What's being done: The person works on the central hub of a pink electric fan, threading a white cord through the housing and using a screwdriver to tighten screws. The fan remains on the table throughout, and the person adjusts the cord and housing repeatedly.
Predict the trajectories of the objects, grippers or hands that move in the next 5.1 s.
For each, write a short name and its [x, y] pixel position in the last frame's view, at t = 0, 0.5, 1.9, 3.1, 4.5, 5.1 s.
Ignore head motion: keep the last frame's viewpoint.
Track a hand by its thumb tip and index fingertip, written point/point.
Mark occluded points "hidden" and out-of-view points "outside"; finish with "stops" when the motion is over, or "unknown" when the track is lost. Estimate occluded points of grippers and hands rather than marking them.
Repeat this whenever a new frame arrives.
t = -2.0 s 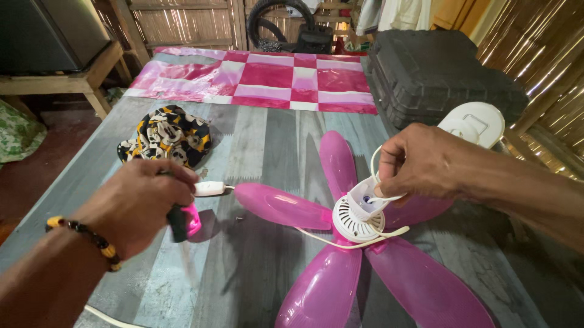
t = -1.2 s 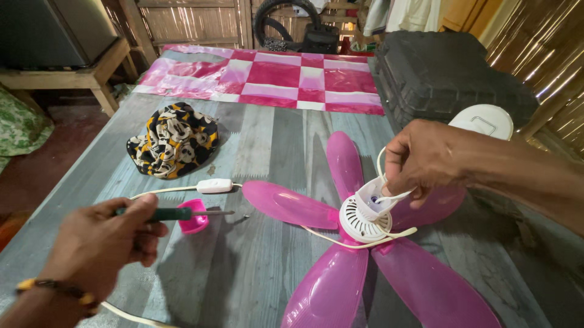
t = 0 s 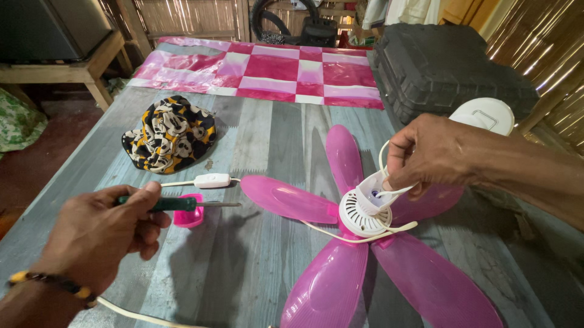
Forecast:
green-handled screwdriver: [181, 204] [204, 173] [337, 173] [341, 177] [355, 169] [363, 169]
small metal screw: [239, 204] [283, 180] [401, 187] [401, 194] hidden hidden
left hand: [152, 187]/[158, 209] [163, 152]/[177, 175] [313, 146]/[312, 173] [322, 149]/[317, 177] [354, 138]/[334, 164] [371, 140]/[350, 157]
right hand: [385, 187]/[407, 186] [399, 191]/[415, 189] [403, 185]/[400, 172] [395, 190]/[401, 178] [391, 197]/[407, 183] [388, 197]/[403, 180]

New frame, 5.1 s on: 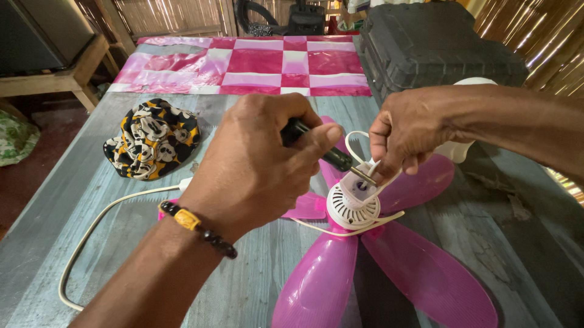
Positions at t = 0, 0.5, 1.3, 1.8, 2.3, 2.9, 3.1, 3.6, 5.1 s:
green-handled screwdriver: [336, 159] [340, 163] [365, 164] [378, 165] [389, 143] [397, 139] [394, 142] [392, 141] [357, 143]
left hand: [341, 128]/[322, 147] [340, 138]/[321, 149] [385, 155]/[375, 129] [417, 131]/[413, 80] [420, 113]/[417, 63] [426, 109]/[418, 73] [427, 109]/[419, 77] [430, 115]/[420, 91] [345, 113]/[338, 123]
right hand: [371, 184]/[386, 166] [371, 185]/[386, 169] [378, 181]/[385, 173] [377, 174]/[388, 172] [384, 184]/[379, 162] [385, 173]/[376, 160] [380, 177]/[376, 159] [375, 179]/[383, 168] [365, 169]/[369, 168]

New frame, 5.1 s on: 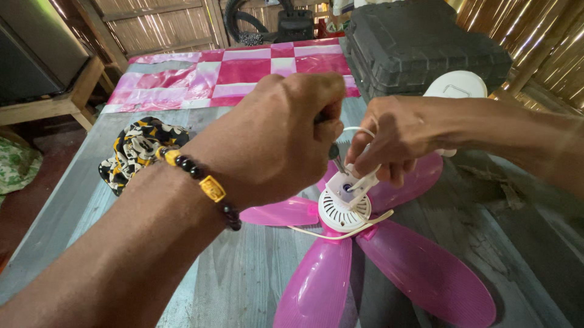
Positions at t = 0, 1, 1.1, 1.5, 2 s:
left hand: [318, 122]/[312, 132] [327, 123]/[322, 128] [328, 123]/[327, 122] [314, 120]/[312, 135] [339, 127]/[338, 116]
right hand: [351, 173]/[356, 170] [353, 172]/[350, 174] [348, 171]/[355, 181] [346, 177]/[348, 180] [352, 176]/[368, 194]

